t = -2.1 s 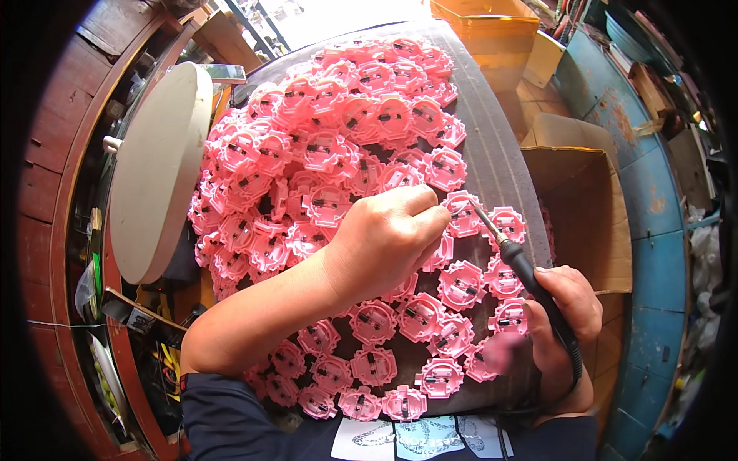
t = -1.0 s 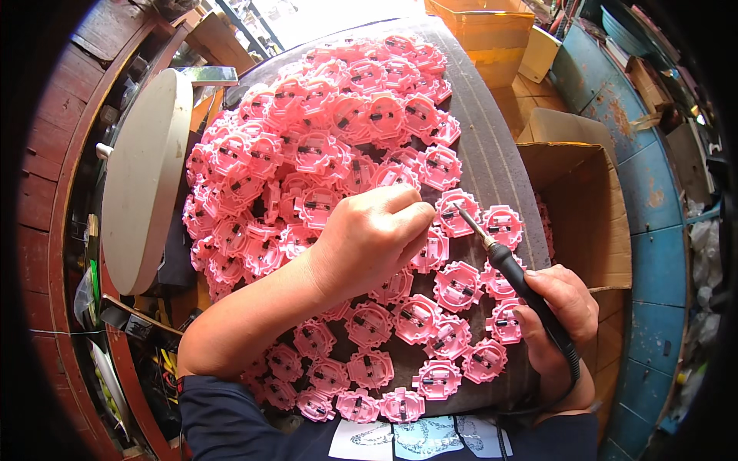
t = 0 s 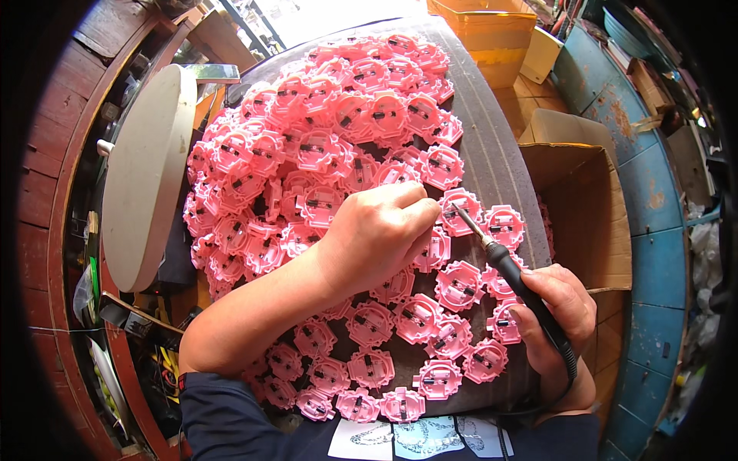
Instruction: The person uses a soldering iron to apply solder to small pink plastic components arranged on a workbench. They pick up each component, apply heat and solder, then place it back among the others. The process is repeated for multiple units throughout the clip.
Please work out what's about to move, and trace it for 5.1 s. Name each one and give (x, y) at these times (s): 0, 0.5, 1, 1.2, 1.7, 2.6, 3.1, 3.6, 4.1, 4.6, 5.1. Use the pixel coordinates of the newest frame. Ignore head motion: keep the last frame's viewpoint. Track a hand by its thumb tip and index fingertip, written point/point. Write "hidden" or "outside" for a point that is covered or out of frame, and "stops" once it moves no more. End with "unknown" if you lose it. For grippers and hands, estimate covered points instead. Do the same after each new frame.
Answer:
black soldering iron: (507, 269) (510, 269) (522, 277) (519, 276) (517, 278) (550, 288) (550, 289) (543, 289) (541, 289) (541, 289) (550, 300)
thin solder wire: (445, 205) (446, 203) (457, 215) (458, 214) (457, 214) (501, 222) (502, 222) (487, 220) (490, 220) (492, 220) (501, 231)
left hand: (427, 226)/(429, 217) (425, 223)/(431, 214) (437, 239)/(445, 227) (436, 237)/(446, 226) (437, 237)/(445, 225) (479, 240)/(482, 233) (480, 237)/(486, 230) (466, 238)/(471, 231) (470, 235)/(473, 229) (475, 235)/(476, 228) (479, 249)/(485, 242)
right hand: (509, 309)/(524, 274) (510, 308)/(527, 274) (525, 311)/(539, 284) (524, 311)/(537, 284) (523, 310)/(534, 285) (551, 319)/(568, 297) (549, 319)/(564, 296) (544, 317)/(559, 298) (542, 315)/(558, 297) (544, 318)/(560, 299) (548, 332)/(566, 311)

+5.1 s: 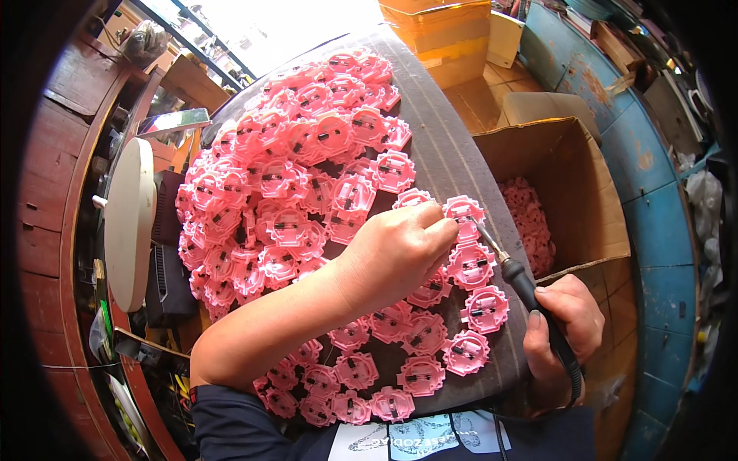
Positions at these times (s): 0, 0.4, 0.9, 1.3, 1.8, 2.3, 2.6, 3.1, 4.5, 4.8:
black soldering iron: (522, 284) (518, 284) (518, 284) (530, 288) (535, 323) (533, 328) (532, 328) (530, 330) (517, 326) (514, 324)
thin solder wire: (462, 222) (461, 222) (462, 223) (460, 223) (464, 264) (465, 269) (467, 271) (466, 271) (458, 263) (459, 262)
left hand: (444, 244)/(448, 237) (443, 243)/(447, 235) (444, 242)/(446, 235) (436, 248)/(442, 240) (444, 282)/(449, 274) (439, 290)/(451, 279) (441, 292)/(456, 280) (440, 292)/(455, 280) (440, 283)/(446, 273) (439, 284)/(444, 274)
right hand: (528, 316)/(539, 293) (528, 312)/(536, 290) (527, 312)/(534, 291) (535, 319)/(548, 295) (538, 359)/(555, 335) (538, 364)/(554, 340) (536, 364)/(551, 341) (534, 362)/(550, 342) (519, 355)/(533, 333) (517, 355)/(530, 332)

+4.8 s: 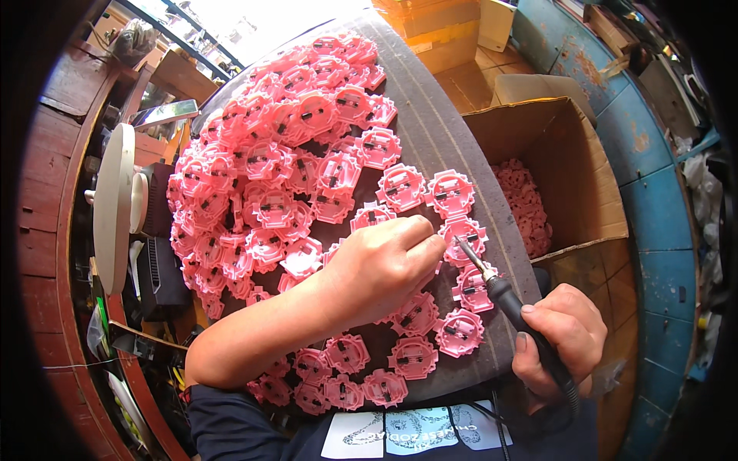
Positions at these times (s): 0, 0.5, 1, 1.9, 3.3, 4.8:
black soldering iron: (509, 302) (509, 301) (521, 310) (512, 316) (523, 345) (534, 345)
thin solder wire: (450, 239) (452, 235) (448, 247) (452, 250) (463, 279) (469, 276)
left hand: (429, 262)/(435, 251) (433, 258)/(437, 249) (424, 268)/(433, 257) (428, 269)/(439, 261) (439, 300)/(443, 295) (447, 297)/(452, 291)
right hand: (513, 335)/(526, 310) (513, 335)/(527, 311) (526, 347)/(541, 323) (519, 348)/(531, 326) (526, 372)/(542, 356) (533, 375)/(550, 358)

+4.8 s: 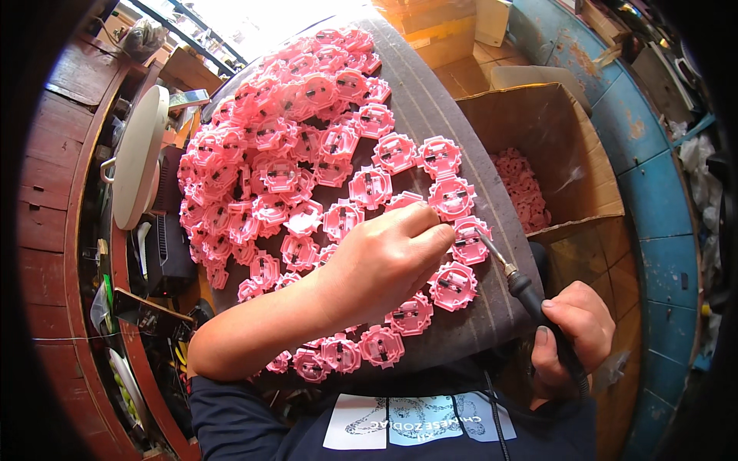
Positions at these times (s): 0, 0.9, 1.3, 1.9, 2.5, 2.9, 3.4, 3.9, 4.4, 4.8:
black soldering iron: (527, 295) (525, 293) (529, 304) (525, 303) (528, 305) (531, 323) (521, 336) (517, 339) (512, 335) (506, 334)
thin solder wire: (459, 229) (468, 230) (468, 244) (468, 242) (465, 240) (457, 270) (457, 282) (454, 284) (445, 279) (445, 278)
left hand: (439, 252)/(443, 243) (446, 252)/(452, 243) (444, 266)/(452, 256) (444, 264)/(452, 254) (441, 260)/(448, 252) (432, 286)/(444, 278) (430, 301)/(442, 292) (427, 303)/(440, 293) (421, 298)/(433, 287) (421, 299)/(432, 288)
right hand: (530, 329)/(544, 305) (531, 325)/(545, 302) (535, 334)/(548, 314) (530, 334)/(542, 313) (533, 336)/(548, 315) (537, 356)/(551, 335) (529, 371)/(541, 350) (524, 373)/(534, 352) (520, 368)/(531, 348) (513, 365)/(524, 344)

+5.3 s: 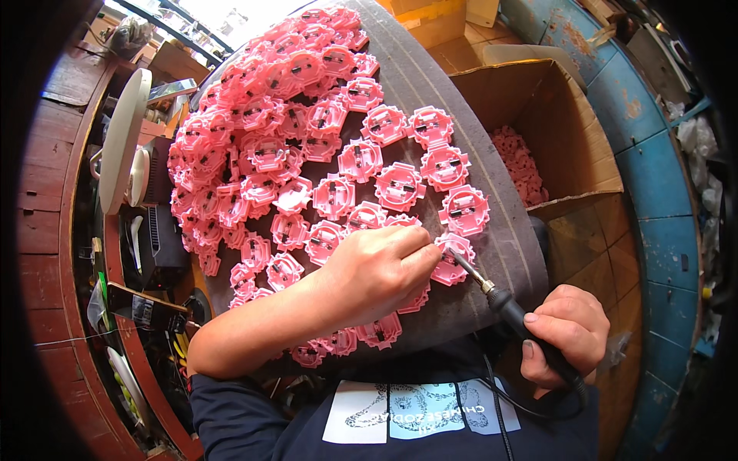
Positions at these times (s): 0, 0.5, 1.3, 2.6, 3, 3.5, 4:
black soldering iron: (507, 309) (508, 309) (515, 321) (524, 324) (520, 342) (523, 343) (528, 358)
thin solder wire: (445, 247) (439, 245) (446, 265) (336, 273) (273, 365) (279, 383) (278, 359)
left hand: (419, 270)/(432, 256) (416, 266)/(426, 255) (418, 291)/(436, 274) (319, 283)/(318, 283) (271, 363)/(257, 369) (273, 397)/(270, 398) (276, 366)/(275, 365)
right hand: (519, 342)/(527, 321) (519, 343)/(529, 321) (527, 357)/(536, 333) (533, 361)/(549, 337) (529, 377)/(542, 354) (534, 379)/(543, 349) (551, 392)/(554, 369)

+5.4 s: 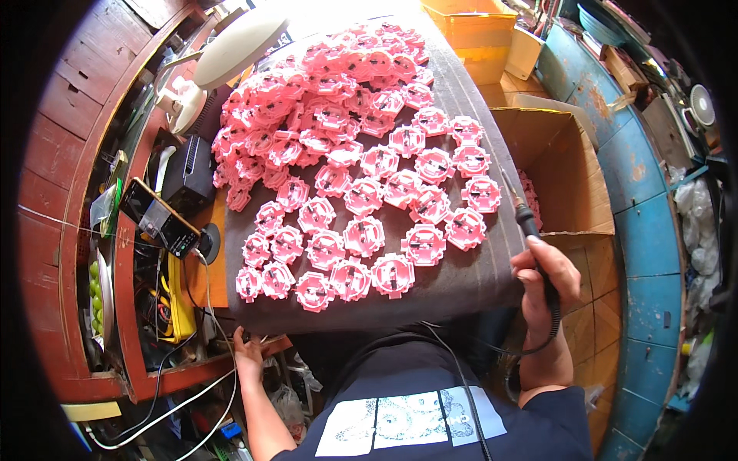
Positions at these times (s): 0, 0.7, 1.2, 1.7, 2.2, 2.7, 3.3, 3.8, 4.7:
black soldering iron: (529, 226) (522, 215) (522, 224) (524, 249) (536, 252) (541, 313) (536, 314) (556, 289) (554, 170)
pink plastic component: (481, 194) (481, 194) (481, 194) (481, 194) (481, 194) (481, 194) (481, 194) (481, 194) (509, 208)
pink plastic component: (465, 228) (483, 241) (488, 249) stops
left hand: (257, 335)/(247, 328) (481, 290)/(491, 261) (491, 277)/(497, 260) (488, 275)/(490, 264) stops
right hand: (518, 269)/(528, 242) (499, 259)/(506, 245) (498, 273)/(512, 256) (494, 294)/(507, 285) (516, 304)/(527, 281) (552, 353)/(555, 324) (544, 349)/(545, 326) (554, 325)/(566, 299) (526, 214)/(533, 194)

